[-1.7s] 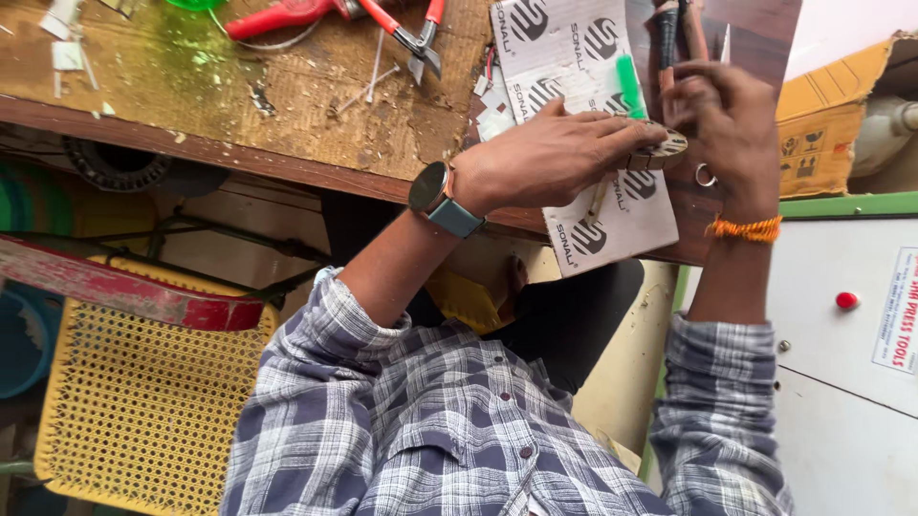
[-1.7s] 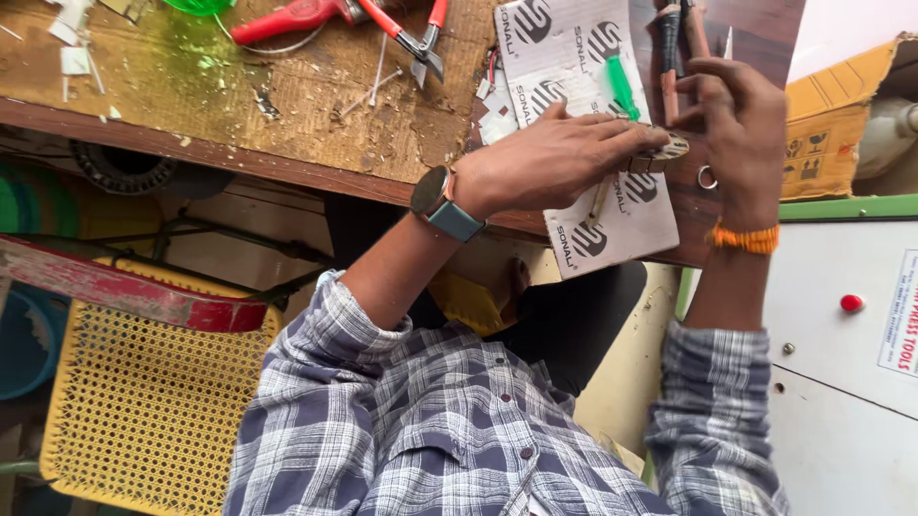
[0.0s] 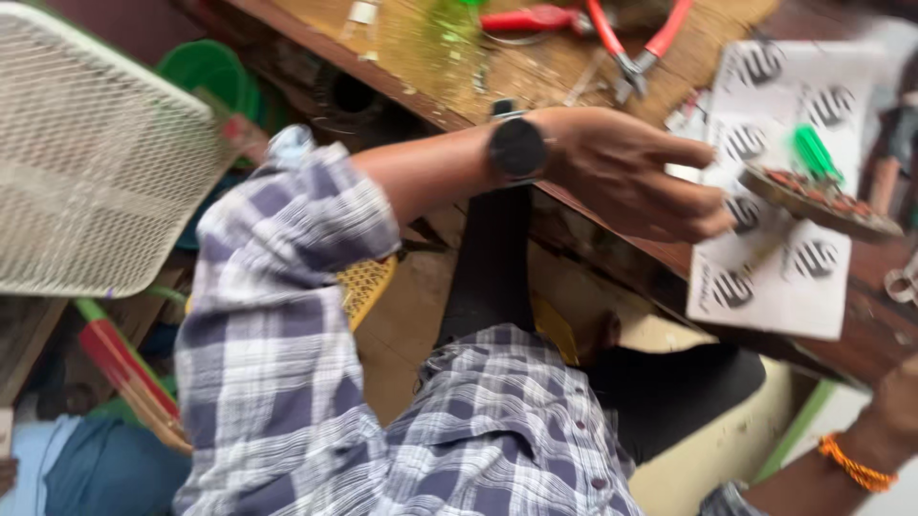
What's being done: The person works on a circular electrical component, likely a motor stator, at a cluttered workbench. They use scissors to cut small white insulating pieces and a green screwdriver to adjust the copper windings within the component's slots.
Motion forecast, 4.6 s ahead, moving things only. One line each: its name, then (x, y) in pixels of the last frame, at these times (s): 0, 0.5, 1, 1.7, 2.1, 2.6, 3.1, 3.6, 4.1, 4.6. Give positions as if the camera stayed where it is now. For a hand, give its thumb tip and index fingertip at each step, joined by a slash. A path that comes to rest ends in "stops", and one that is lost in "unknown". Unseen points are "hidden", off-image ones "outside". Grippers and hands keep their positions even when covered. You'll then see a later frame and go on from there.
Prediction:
steel scissors: (907, 275) (907, 275) (907, 275) outside (907, 376) (665, 361) (655, 350) (827, 397) (897, 303) (878, 340)
small white insulating piece: hidden hidden hidden (628, 258) (634, 257) (671, 307) (665, 309) (650, 277) (611, 318) (626, 369)
left hand: (658, 207)/(687, 199) (629, 164)/(618, 159) (625, 178)/(621, 175) (610, 254)/(630, 251) (626, 257)/(635, 239) (667, 299)/(673, 291) (661, 298)/(665, 294) (636, 276)/(651, 265) (604, 309)/(609, 307) (612, 370)/(619, 364)

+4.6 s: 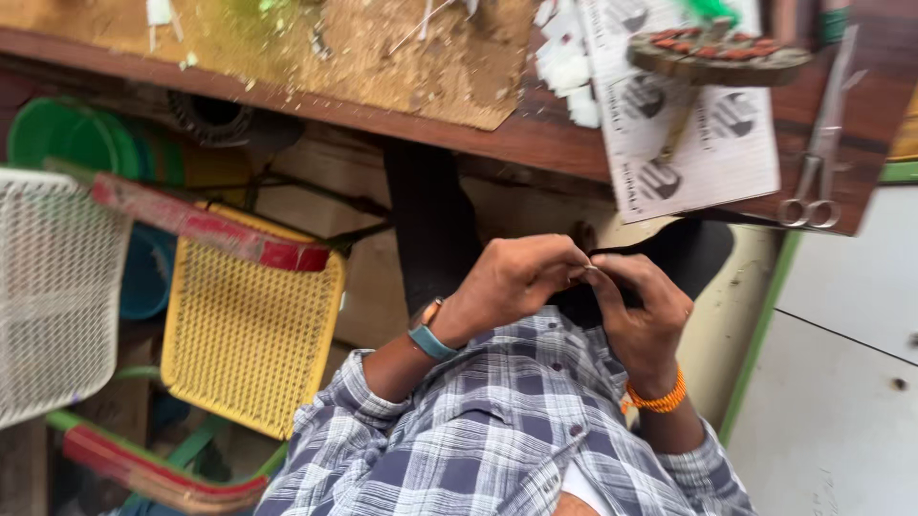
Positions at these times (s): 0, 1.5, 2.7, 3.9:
small white insulating piece: (590, 267) (684, 351) (519, 361) hidden
left hand: (575, 273)/(579, 264) (682, 358)/(686, 353) (532, 358)/(540, 370) (471, 327)/(460, 335)
right hand: (594, 274)/(601, 265) (682, 345)/(687, 336) (807, 464)/(766, 413) (621, 321)/(626, 309)

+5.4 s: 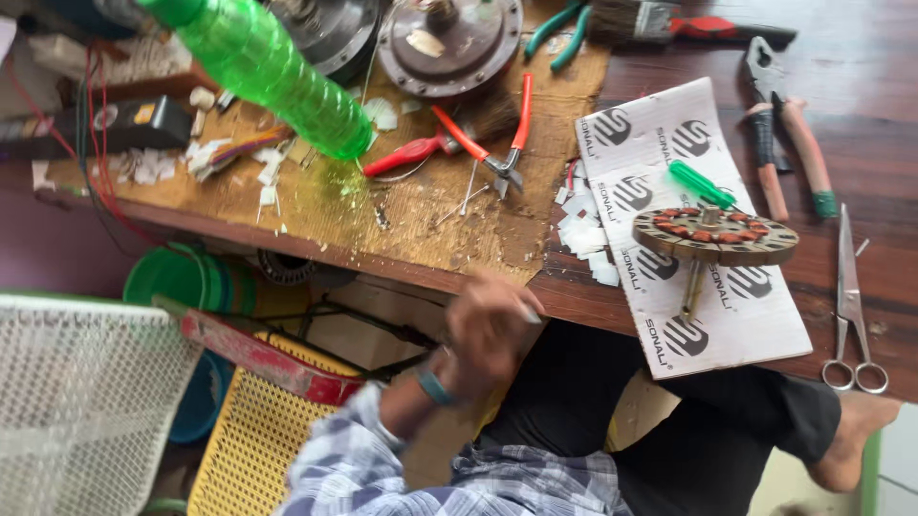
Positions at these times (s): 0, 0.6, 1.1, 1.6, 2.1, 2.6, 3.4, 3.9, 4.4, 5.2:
small white insulating piece: (532, 318) (451, 235) (532, 288) (614, 336) (641, 393) (660, 397) (658, 351) (655, 338) (634, 353) (690, 356)
left hand: (525, 315)/(526, 309) (447, 234)/(444, 229) (514, 286)/(515, 283) (594, 351)/(602, 347) (628, 393)/(629, 384) (652, 398)/(657, 384) (646, 359)/(642, 346) (638, 360)/(639, 336) (620, 377)/(622, 361) (382, 212)/(501, 214)
right hand: (710, 421)/(733, 412) (841, 336)/(862, 324) unknown

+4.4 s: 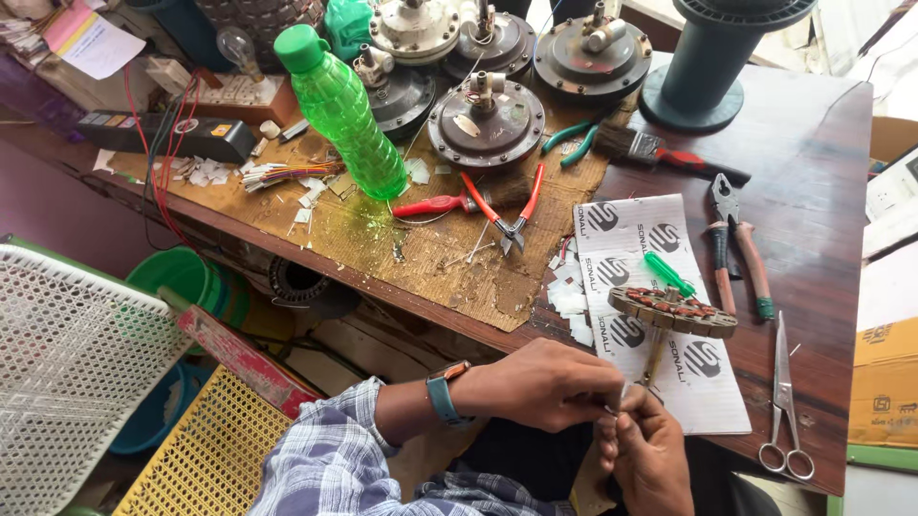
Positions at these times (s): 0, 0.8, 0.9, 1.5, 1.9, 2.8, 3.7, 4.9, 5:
small white insulating piece: (612, 410) (658, 427) (674, 427) (694, 428) (750, 457) (722, 478) hidden (717, 335) (710, 330)
left hand: (601, 420)/(606, 405) (447, 225)/(546, 243) (423, 203)/(517, 201) (451, 207)/(527, 247) (482, 215)/(544, 258) (634, 368)/(689, 312) (679, 336)/(702, 260) (686, 322)/(698, 296) (687, 323)/(698, 298)
right hand: (621, 415)/(621, 411) (673, 426)/(666, 414) (681, 429)/(673, 418) (700, 435)/(712, 415) (769, 460)/(762, 454) (731, 480)/(731, 483) (694, 340)/(702, 346) (725, 334)/(742, 341) (715, 330)/(728, 335)

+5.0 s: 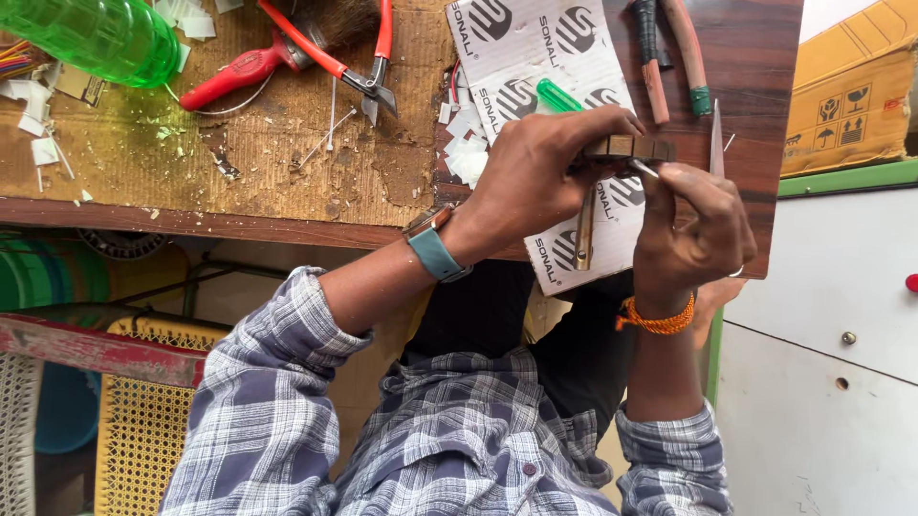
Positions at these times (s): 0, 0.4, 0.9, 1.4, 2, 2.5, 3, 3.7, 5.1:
round motor stator with shaft: (614, 151) (610, 153) (606, 152) (596, 160) (605, 160) (609, 154) (611, 146) (589, 161) (582, 192)
small white insulating piece: (644, 168) (629, 174) (624, 165) (614, 180) (602, 174) hidden hidden hidden hidden
left hand: (614, 165)/(628, 130) (607, 165)/(630, 130) (614, 167)/(634, 129) (580, 180)/(611, 126) (604, 180)/(600, 147) (598, 175)/(588, 152) (591, 172)/(586, 156) (561, 193)/(603, 145) (589, 215)/(579, 174)
right hand: (649, 166)/(667, 171) (653, 175)/(650, 173) (641, 173)/(643, 165) (617, 179)/(632, 179) (624, 184)/(614, 171) (623, 182)/(611, 172) (616, 181)/(603, 169) (574, 185)/(634, 141) (595, 201)/(621, 178)

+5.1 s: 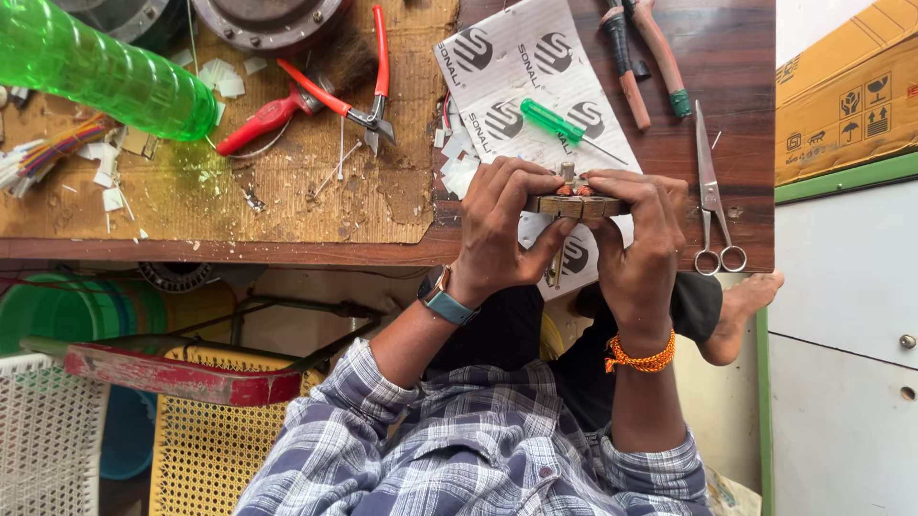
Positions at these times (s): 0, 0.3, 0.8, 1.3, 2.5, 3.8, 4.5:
green-handled screwdriver: (565, 128) (565, 128) (565, 128) (565, 128) (565, 128) (801, 242) (662, 241)
round motor stator with shaft: (571, 202) (573, 206) (570, 204) (570, 205) (562, 179) (573, 162) (576, 175)
left hand: (571, 221)/(554, 184) (566, 236)/(555, 182) (570, 234)/(551, 193) (568, 239)/(549, 204) (549, 205)/(560, 179) (562, 197)/(570, 152) (567, 210)/(584, 163)
right hand: (575, 208)/(595, 185) (575, 231)/(598, 193) (575, 232)/(590, 199) (573, 234)/(591, 205) (574, 196)/(595, 159) (774, 245)/(882, 232) (625, 231)/(738, 222)

